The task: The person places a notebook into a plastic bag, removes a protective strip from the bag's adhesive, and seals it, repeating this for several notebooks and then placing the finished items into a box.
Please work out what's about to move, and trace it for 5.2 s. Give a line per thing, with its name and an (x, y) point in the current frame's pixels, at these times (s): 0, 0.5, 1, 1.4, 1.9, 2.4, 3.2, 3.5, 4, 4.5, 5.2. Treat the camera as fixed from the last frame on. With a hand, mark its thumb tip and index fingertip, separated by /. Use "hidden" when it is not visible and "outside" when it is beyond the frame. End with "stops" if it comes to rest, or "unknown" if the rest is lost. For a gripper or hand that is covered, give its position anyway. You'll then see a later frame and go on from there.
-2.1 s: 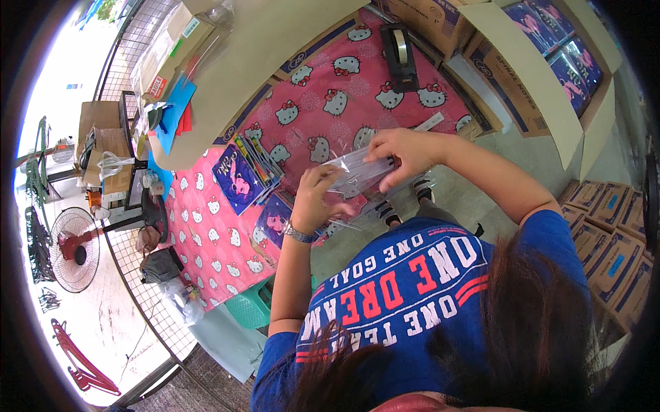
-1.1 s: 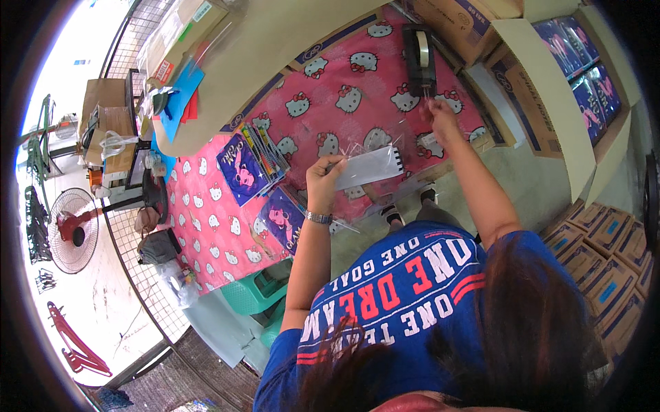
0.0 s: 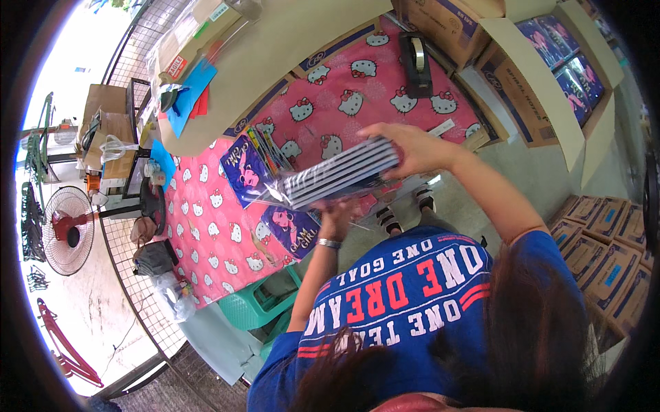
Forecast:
plastic-wrapped bundle of spiral notebooks: (338, 173) (360, 164) (360, 166) (360, 165) (352, 166) (349, 170) (361, 165) (359, 162) (354, 166) (362, 173) (363, 161)
left hand: (351, 201)/(350, 189) (321, 169)/(322, 159) (341, 197)/(339, 186) (332, 165)/(330, 143) (349, 205)/(345, 189) (319, 192)/(320, 178) (397, 199)/(369, 166) (391, 194)/(375, 160) (369, 194)/(373, 167) (350, 186)/(344, 161) (349, 169)/(338, 165)
right hand: (388, 173)/(363, 137) (372, 143)/(363, 132) (399, 150)/(386, 142) (392, 165)/(381, 163) (382, 188)/(358, 166) (387, 201)/(362, 176) (426, 78)/(426, 80) (406, 102)/(403, 103) (367, 153)/(374, 132) (367, 183)/(352, 159) (396, 76)/(398, 71)

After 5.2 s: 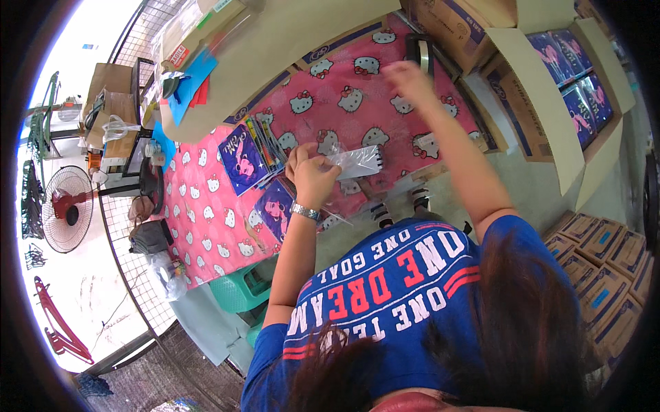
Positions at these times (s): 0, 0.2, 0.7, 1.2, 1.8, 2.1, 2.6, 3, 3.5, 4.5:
plastic-wrapped bundle of spiral notebooks: (351, 164) (352, 159) (348, 164) (346, 162) (595, 52) (592, 106) (588, 60) (582, 49) (571, 46) (571, 46)
stack of Glam Girl spiral notebooks: (244, 159) (244, 159) (244, 159) (244, 159) (244, 159) (244, 159) (244, 159) (244, 159) (244, 159) (235, 185)
left hand: (338, 169)/(328, 165) (336, 166)/(329, 157) (331, 156)/(331, 153) (326, 150)/(313, 146) (269, 181)/(265, 175) (274, 214)/(275, 213) (277, 215)/(287, 216) (279, 220)/(288, 217) (233, 204)/(235, 204) (227, 199)/(234, 190)
right hand: (392, 78)/(394, 73) (428, 81)/(427, 84) (357, 111)/(362, 113) (374, 159)/(370, 146) unknown

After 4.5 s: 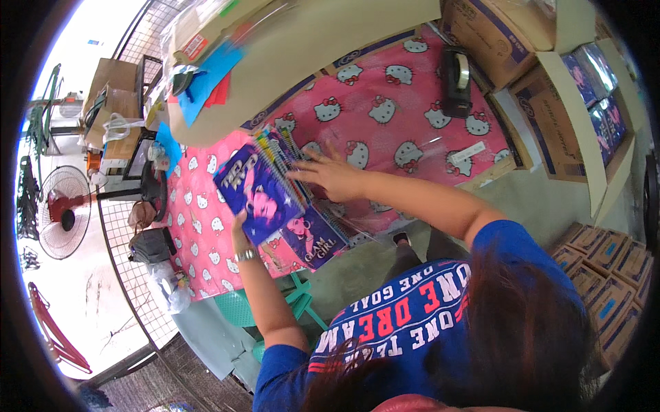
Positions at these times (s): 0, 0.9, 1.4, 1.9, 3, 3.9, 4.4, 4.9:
stack of Glam Girl spiral notebooks: (258, 193) (381, 184) (384, 182) (377, 158) (378, 159) (379, 160) (381, 162) (383, 163)
clear plastic wrapping sheet: hidden hidden hidden (386, 180) (390, 201) (386, 161) (381, 155) (380, 152)
left hand: (246, 207)/(253, 198) (380, 195)/(370, 179) (375, 197)/(374, 185) (344, 167)/(328, 154) (366, 231)/(363, 228) (391, 204)/(389, 181) unknown
right hand: (320, 182)/(294, 168) (402, 200)/(402, 156) (380, 221)/(371, 166) (395, 145)/(415, 153) (422, 219)/(424, 214) (427, 138)/(420, 127) (372, 116)/(387, 125) (379, 127)/(391, 123)

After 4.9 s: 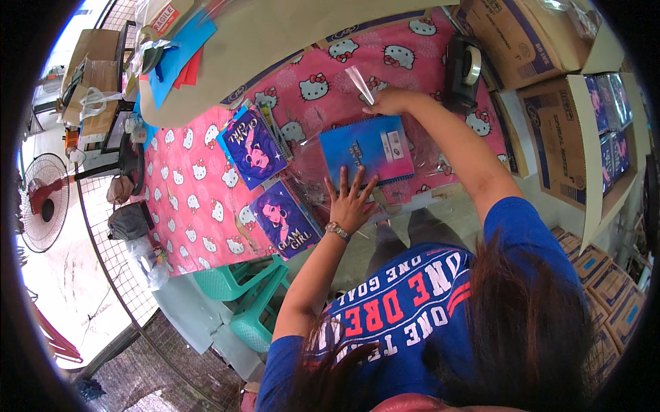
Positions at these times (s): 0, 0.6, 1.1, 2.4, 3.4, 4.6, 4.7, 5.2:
stack of Glam Girl spiral notebooks: (366, 152) (368, 153) (366, 153) (360, 146) (359, 146) (363, 150) (363, 148) (352, 163)
clear plastic wrapping sheet: (363, 142) (364, 143) (348, 125) (375, 150) (375, 146) (367, 154) (366, 151) (356, 176)
left hand: (377, 207)/(376, 177) (378, 209)/(377, 179) (358, 175)/(357, 153) (354, 158)/(352, 133) (358, 163)/(353, 141) (373, 186)/(369, 161) (367, 191)/(366, 166) (341, 205)/(321, 186)
right hand: (364, 115)/(378, 110) (361, 105)/(371, 103) (367, 112)/(366, 103) (379, 145)/(376, 137) (426, 130)/(428, 124) (380, 165)/(385, 150) (386, 159)/(390, 141) (360, 107)/(349, 126)

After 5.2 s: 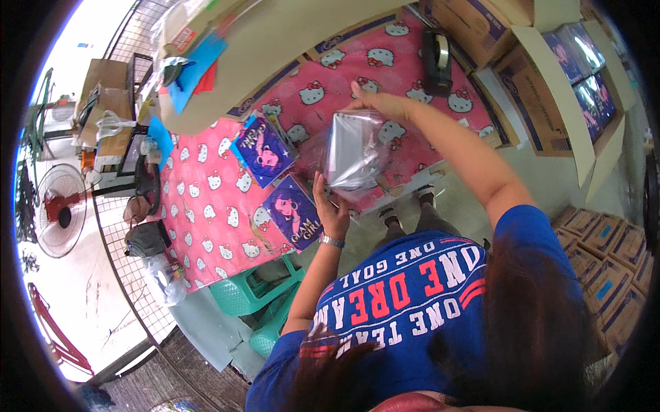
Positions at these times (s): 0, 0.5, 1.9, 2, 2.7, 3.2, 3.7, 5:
clear plastic wrapping sheet: (357, 154) (351, 155) (346, 155) (346, 151) (346, 148) (351, 142) (350, 148) (350, 153)
left hand: (348, 189)/(327, 171) (328, 177)/(312, 148) (330, 171)/(326, 162) (330, 165)/(324, 161) (328, 151)/(327, 147) (331, 145)/(324, 132) (329, 146)/(325, 135) (329, 152)/(322, 140)
right hand: (352, 94)/(347, 116) (396, 163)/(390, 141) (356, 161)/(361, 153) (354, 151)/(361, 147) (444, 95)/(443, 96) (363, 130)/(377, 121) (335, 136)/(350, 131) (340, 148)/(346, 139)

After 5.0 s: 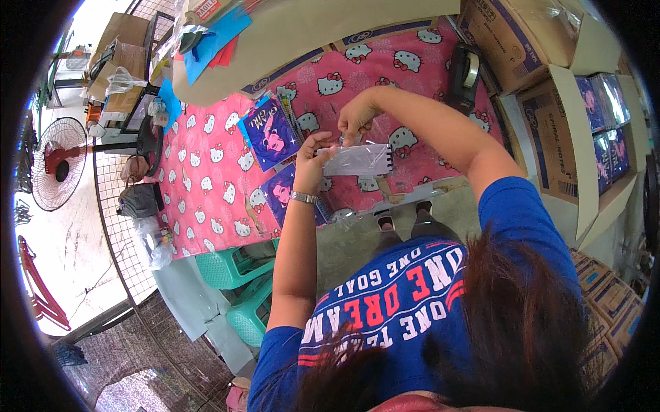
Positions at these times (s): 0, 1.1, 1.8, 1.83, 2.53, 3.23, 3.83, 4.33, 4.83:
stack of Glam Girl spiral notebooks: (357, 160) (372, 172) (371, 169) (370, 169) (372, 167) (372, 168) (375, 178) (372, 166) (370, 165)
clear plastic wrapping sheet: (356, 154) (370, 156) (367, 157) (366, 156) (371, 155) (372, 159) (375, 178) (373, 165) (370, 163)
left hand: (334, 150)/(330, 136) (352, 179)/(344, 152) (338, 165)/(348, 150) (340, 164)/(349, 149) (323, 184)/(330, 159) (327, 150)/(339, 126) (357, 188)/(355, 175) (358, 172)/(352, 158) (350, 157)/(349, 154)
right hand: (347, 148)/(354, 139) (392, 183)/(391, 138) (400, 160)/(384, 128) (396, 161)/(380, 128) (391, 158)/(380, 126) (383, 154)/(383, 148) (400, 184)/(392, 165) (389, 136)/(390, 134) (461, 110)/(459, 112)

